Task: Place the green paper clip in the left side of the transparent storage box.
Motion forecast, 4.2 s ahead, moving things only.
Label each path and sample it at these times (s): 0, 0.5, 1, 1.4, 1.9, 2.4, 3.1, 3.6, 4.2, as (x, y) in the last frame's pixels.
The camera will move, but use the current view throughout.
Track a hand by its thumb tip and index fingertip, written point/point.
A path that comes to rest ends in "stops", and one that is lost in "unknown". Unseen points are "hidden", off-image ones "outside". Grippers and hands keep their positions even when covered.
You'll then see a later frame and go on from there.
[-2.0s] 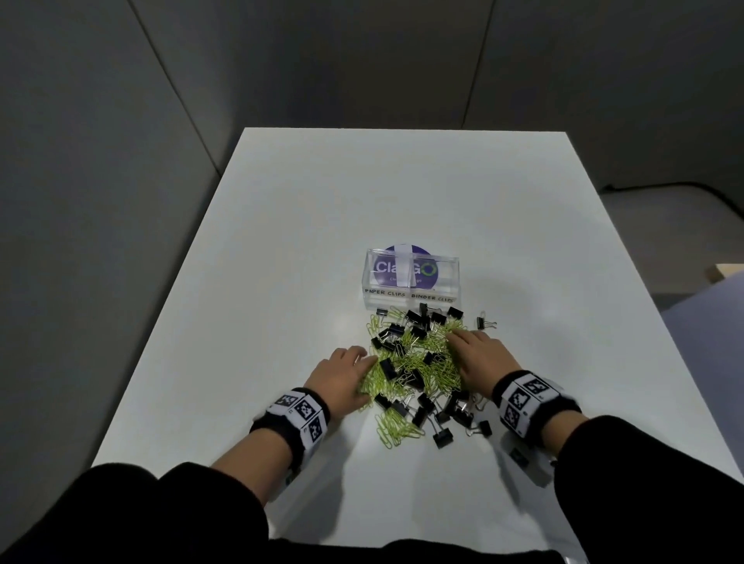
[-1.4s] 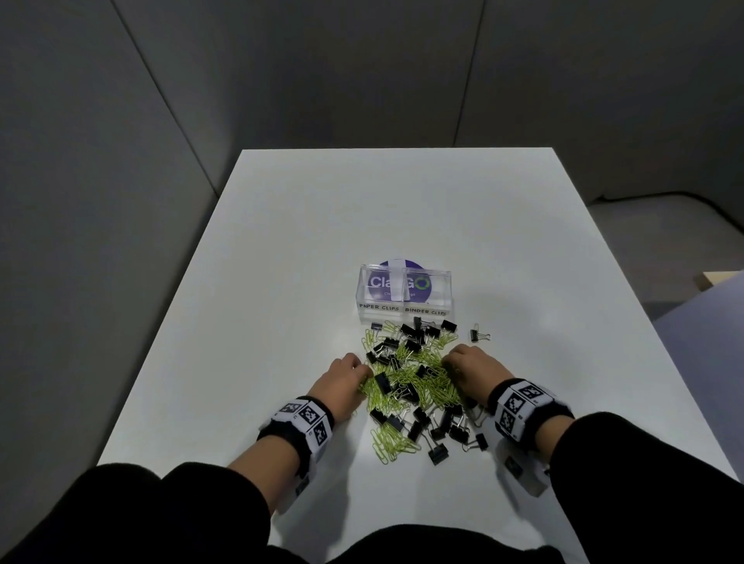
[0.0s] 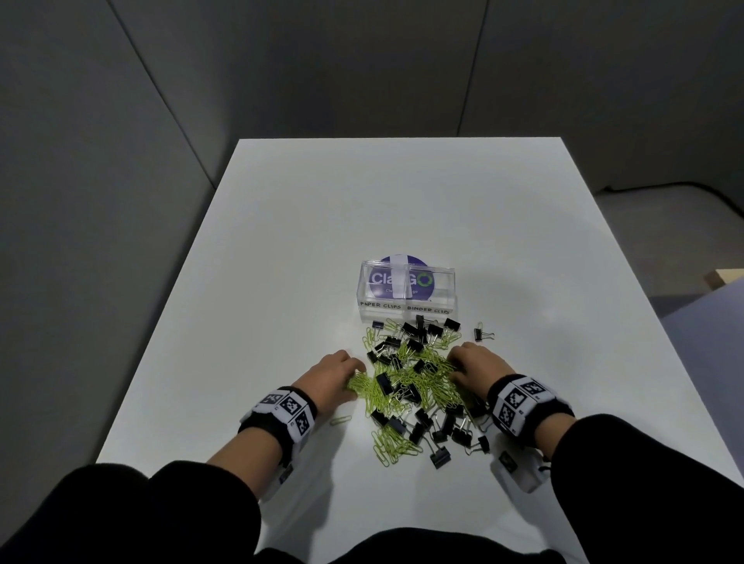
bunch of green paper clips: (356, 381) (359, 370) (362, 358) (359, 280) (375, 288) stops
bunch of green paper clips: (450, 367) (455, 353) (455, 343) (404, 272) (385, 293) stops
left hand: (358, 389)/(365, 365) (363, 372)/(358, 368) (362, 352)/(365, 350) (352, 277)/(359, 272) (378, 265)/(380, 265) (379, 347)/(384, 334) (359, 390)/(369, 354) (364, 393)/(362, 360) (380, 400)/(381, 365)
right hand: (449, 369)/(447, 356) (457, 349)/(455, 355) (456, 345)/(453, 355) (414, 270)/(406, 275) (406, 274)/(400, 275) (463, 345)/(452, 330) (467, 362)/(459, 359) (478, 356)/(476, 354) (447, 381)/(437, 355)

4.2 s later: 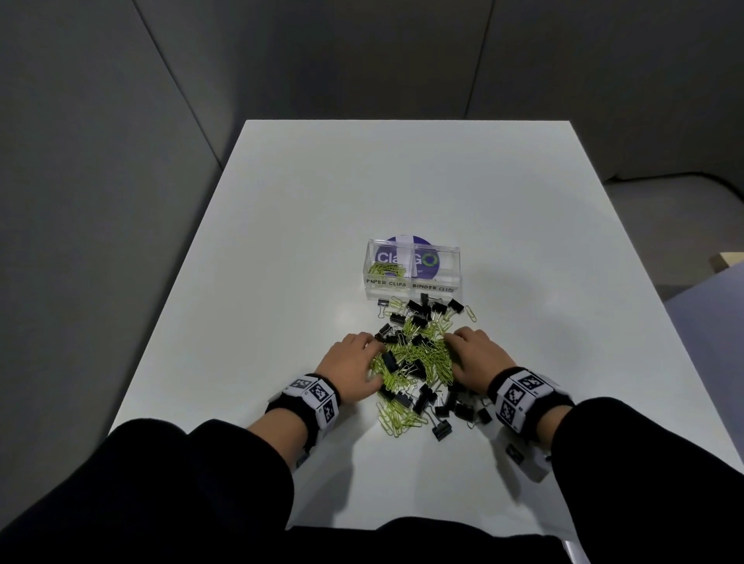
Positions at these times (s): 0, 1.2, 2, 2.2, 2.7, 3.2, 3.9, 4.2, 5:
small bunch of green paper clips: hidden hidden hidden (369, 355) (380, 328) (369, 222) (404, 266) (389, 266) hidden
large bunch of green paper clips: (437, 358) (440, 353) (443, 343) (449, 337) (455, 319) (400, 215) (391, 268) stops
left hand: (385, 371)/(386, 339) (363, 359)/(372, 346) (362, 351)/(368, 346) (363, 346)/(366, 347) (377, 324)/(383, 321) (361, 220)/(368, 216) (403, 259)/(404, 261) (397, 326)/(396, 325) (356, 370)/(363, 355)
right hand: (450, 355)/(441, 331) (441, 361)/(446, 343) (452, 343)/(453, 344) (457, 340)/(459, 342) (463, 324)/(453, 318) (405, 220)/(399, 214) (483, 284)/(472, 285) (472, 324)/(466, 308) (446, 356)/(440, 350)

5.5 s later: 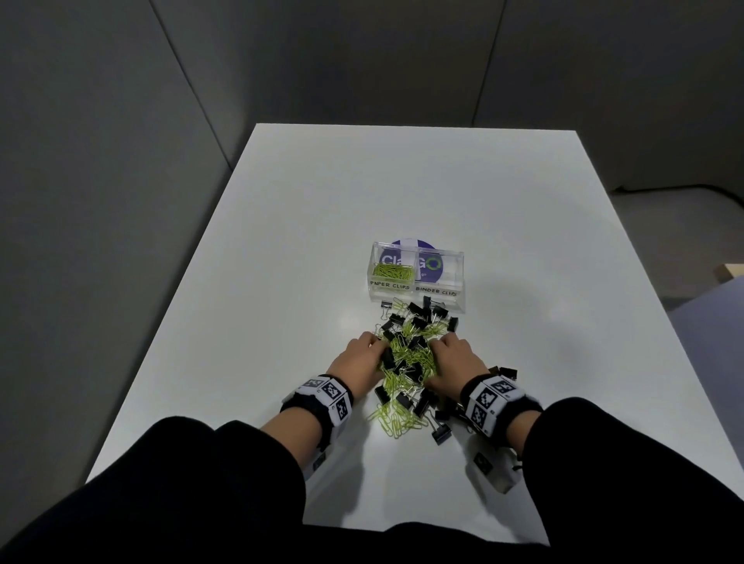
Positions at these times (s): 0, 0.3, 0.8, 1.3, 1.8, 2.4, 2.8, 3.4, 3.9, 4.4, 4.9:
large black binder clip: (388, 359) (388, 359) (388, 359) (388, 359) (388, 359) (388, 359) (388, 359) (396, 356) (438, 347) (451, 355) (453, 357)
left hand: (384, 368)/(389, 336) (384, 357)/(389, 336) (381, 348)/(391, 340) (381, 350)/(383, 337) (375, 346)/(380, 340) (367, 330)/(368, 347) (361, 336)/(368, 351) (361, 357)/(355, 343) (354, 362)/(346, 363) (359, 342)/(347, 353) (360, 341)/(365, 347)
right hand: (425, 377)/(430, 347) (424, 364)/(427, 337) (432, 349)/(429, 345) (428, 352)/(430, 342) (441, 340)/(442, 347) (443, 336)/(443, 348) (417, 342)/(440, 353) (402, 367)/(395, 344) (433, 357)/(440, 335) (442, 369)/(461, 350) (463, 342)/(464, 343)

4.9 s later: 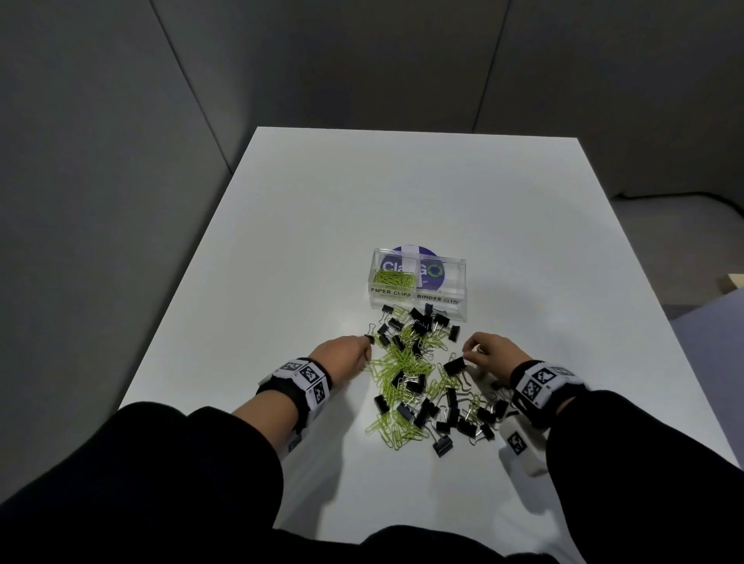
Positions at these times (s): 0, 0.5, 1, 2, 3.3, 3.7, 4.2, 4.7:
left hand: (360, 350)/(365, 356) (386, 352)/(369, 354) (392, 378)/(387, 356) (381, 295)/(377, 306) (394, 338)/(403, 313) (398, 345)/(402, 334) (401, 337)/(395, 322) (382, 333)/(388, 332)
right hand: (465, 352)/(466, 352) (418, 359)/(420, 360) (413, 346)/(420, 373) (408, 272)/(410, 279) (418, 346)/(409, 324) (423, 356)/(413, 346) (444, 326)/(445, 330) (453, 324)/(455, 326)

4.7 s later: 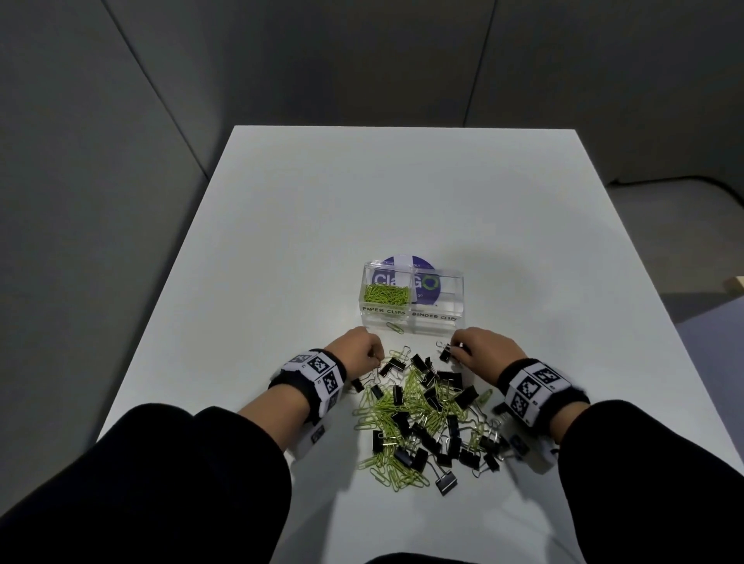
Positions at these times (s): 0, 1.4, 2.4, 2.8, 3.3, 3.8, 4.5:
black binder clip: (396, 364) (396, 354) (347, 331) stops
black binder clip: (446, 354) (448, 355) (470, 347) stops
black binder clip: hidden hidden (386, 371) (382, 377) (376, 335) (379, 349) (379, 349)
black binder clip: hidden hidden (415, 377) (416, 378) (448, 352) stops
left hand: (375, 355)/(382, 353) (400, 358)/(404, 334) (388, 376)/(392, 359) (387, 377)/(385, 368) (383, 338)/(384, 329) (378, 392)/(382, 381) (402, 374)/(412, 357)
right hand: (450, 344)/(453, 344) (460, 341)/(450, 341) (426, 371)/(404, 355) (408, 381)/(417, 367) (443, 339)/(444, 337) (420, 396)/(414, 381) (428, 398)/(426, 390)

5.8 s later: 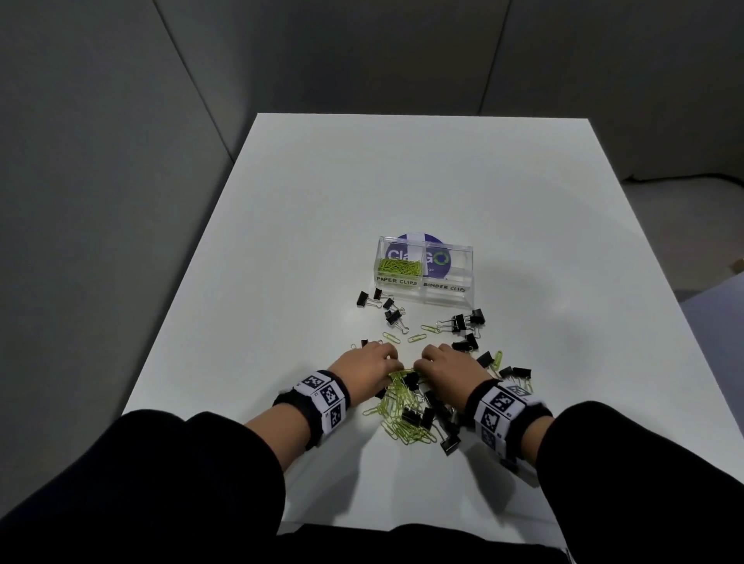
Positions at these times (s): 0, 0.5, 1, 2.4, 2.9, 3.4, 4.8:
black binder clip: hidden (373, 405) (373, 405) (373, 405) (373, 405) (373, 405) (388, 304)
black binder clip: (412, 380) (412, 380) (412, 380) (412, 380) (412, 380) (417, 385) (488, 306)
left hand: (393, 375)/(405, 358) (393, 368)/(396, 361) (388, 336)/(393, 331) (370, 346)/(390, 335) (362, 363)/(386, 345) (399, 371)/(399, 357) (386, 308)/(390, 292)
right hand: (434, 373)/(420, 363) (440, 371)/(428, 367) (439, 335)/(431, 331) (428, 339)/(420, 328) (441, 373)/(420, 362) (424, 397)/(422, 368) (480, 307)/(484, 296)

